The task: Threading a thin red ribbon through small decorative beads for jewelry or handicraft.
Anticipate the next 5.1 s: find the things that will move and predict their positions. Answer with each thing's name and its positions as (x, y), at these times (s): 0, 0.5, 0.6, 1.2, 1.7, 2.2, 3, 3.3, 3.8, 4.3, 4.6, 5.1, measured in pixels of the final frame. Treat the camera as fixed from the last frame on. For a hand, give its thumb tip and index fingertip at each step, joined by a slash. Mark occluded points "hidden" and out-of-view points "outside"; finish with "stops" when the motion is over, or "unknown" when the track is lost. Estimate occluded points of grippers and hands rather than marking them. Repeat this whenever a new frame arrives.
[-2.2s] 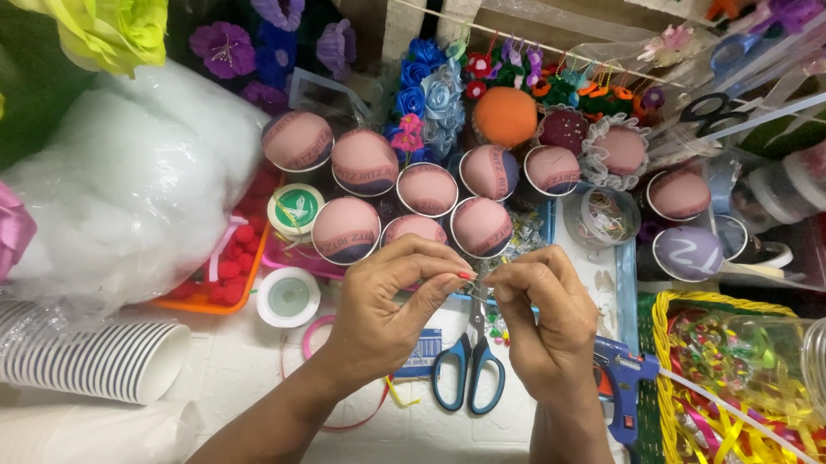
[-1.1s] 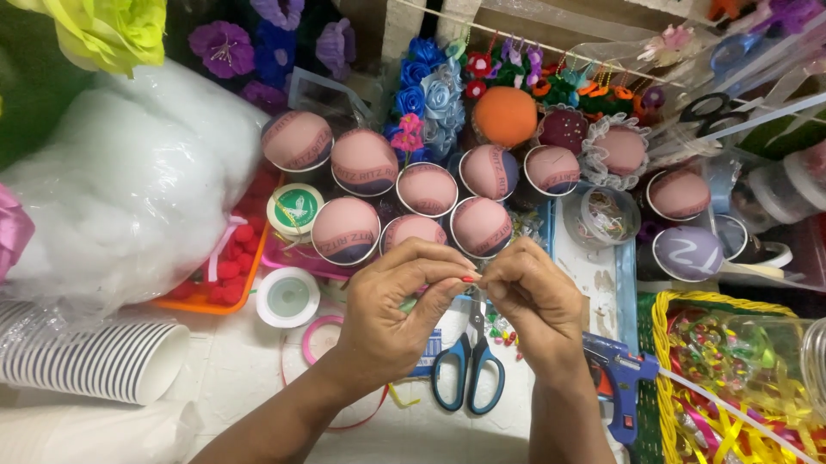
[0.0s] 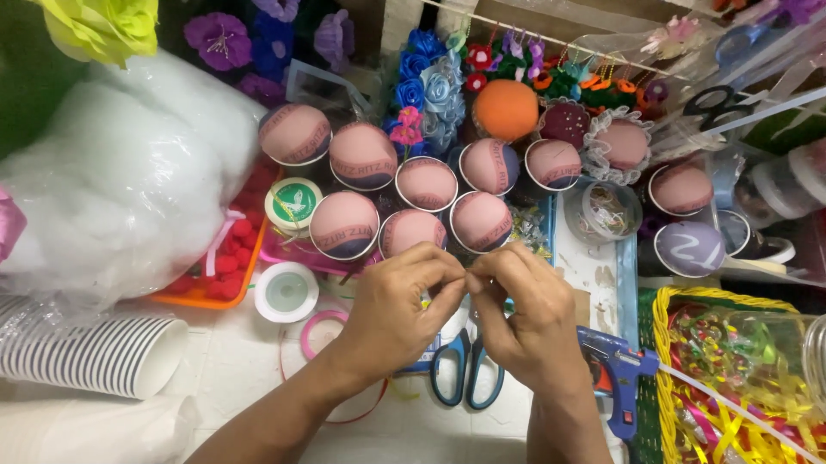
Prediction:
small red ribbon piece: (466, 275) (467, 286) (468, 285) (474, 294) (469, 291) (468, 277) (463, 286) (465, 296) (449, 359) (436, 383) (431, 378) (428, 374)
needle with thread: (506, 280) (535, 294) (552, 292) (584, 291) (502, 251) (491, 247) (478, 259) (479, 272) (443, 351) (440, 361) (438, 367) (435, 376)
left hand: (462, 278)/(463, 288) (467, 283)/(467, 291) (467, 284)/(467, 292) (473, 292)/(473, 300) (465, 283)/(468, 300) (465, 279)/(467, 292) (461, 285)/(451, 301) (467, 296)/(458, 317) (442, 351)/(445, 373) (432, 392)/(442, 389) (431, 386)/(434, 385) (423, 375)/(432, 375)
right hand: (485, 279)/(478, 285) (601, 261)/(603, 264) (626, 263)/(628, 263) (672, 255)/(668, 259) (523, 263)/(515, 246) (491, 283)/(474, 280) (473, 288)/(471, 292) (475, 300)/(475, 306) (456, 355)/(450, 362) (448, 377)/(447, 387) (447, 376)/(442, 386) (439, 376)/(434, 372)

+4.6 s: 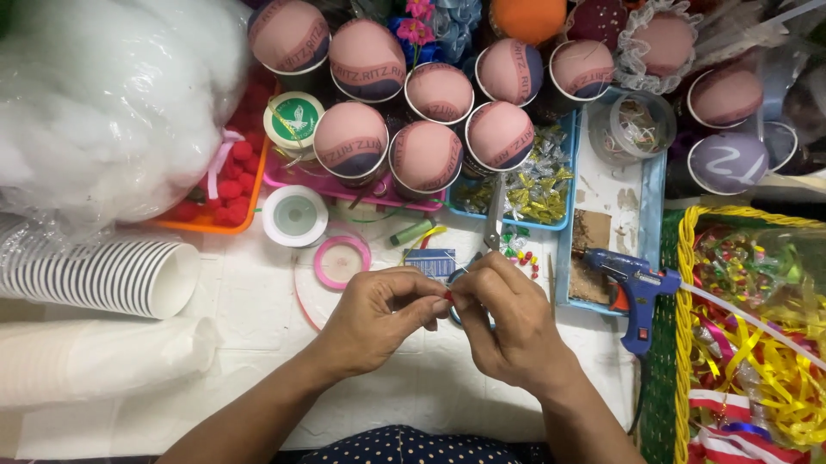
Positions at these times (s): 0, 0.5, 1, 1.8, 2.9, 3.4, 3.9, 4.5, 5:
small red ribbon piece: (448, 295) (444, 291) (443, 294) (431, 300) stops
needle with thread: (455, 282) (452, 291) (469, 287) (493, 281) (444, 312) (439, 296) stops
left hand: (447, 304)/(451, 304) (439, 294)/(448, 294) (437, 300)/(449, 301) (425, 299)/(430, 314) (430, 300)/(440, 306) (427, 295)/(436, 297) (424, 296)/(436, 308) stops
right hand: (465, 291)/(460, 301) (456, 291)/(452, 287) (458, 289)/(458, 301) (559, 269)/(570, 216) (444, 312)/(475, 232) (446, 304)/(447, 307) (465, 296)/(459, 300) stops

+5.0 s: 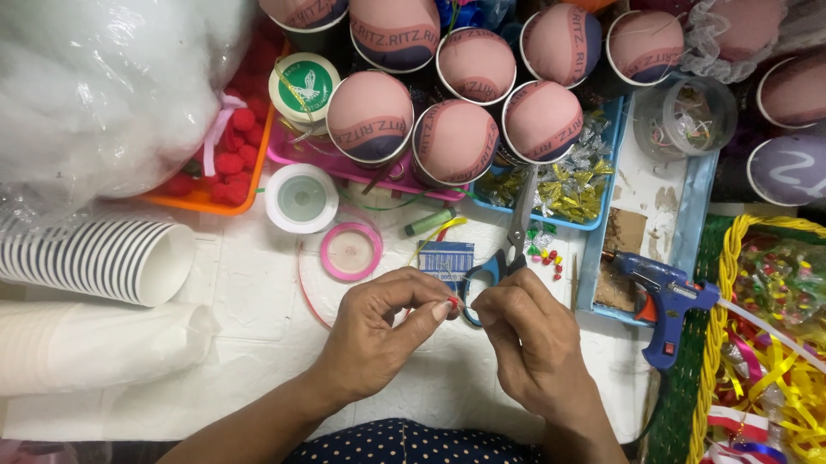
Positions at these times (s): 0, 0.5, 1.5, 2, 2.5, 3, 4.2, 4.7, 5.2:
small red ribbon piece: (453, 304) (454, 306) (438, 283) (440, 281) (435, 270) (441, 281) (438, 294) (441, 297) (449, 305)
needle with thread: (465, 307) (464, 308) hidden hidden (443, 282) (447, 281) (524, 308) (573, 332) (466, 308)
left hand: (446, 307)/(455, 313) (446, 308)/(456, 315) (433, 283)/(441, 287) (432, 282)/(438, 285) (428, 274)/(434, 278) (434, 285)/(439, 292) (432, 295)/(437, 303) (434, 297)/(439, 306) (443, 309)/(452, 321)
right hand: (489, 307)/(478, 311) (483, 307)/(475, 314) (454, 277)/(441, 291) (449, 278)/(439, 287) (453, 276)/(443, 275) (460, 277)/(444, 282) (582, 284)/(583, 289) (663, 312)/(661, 318) (485, 314)/(476, 314)

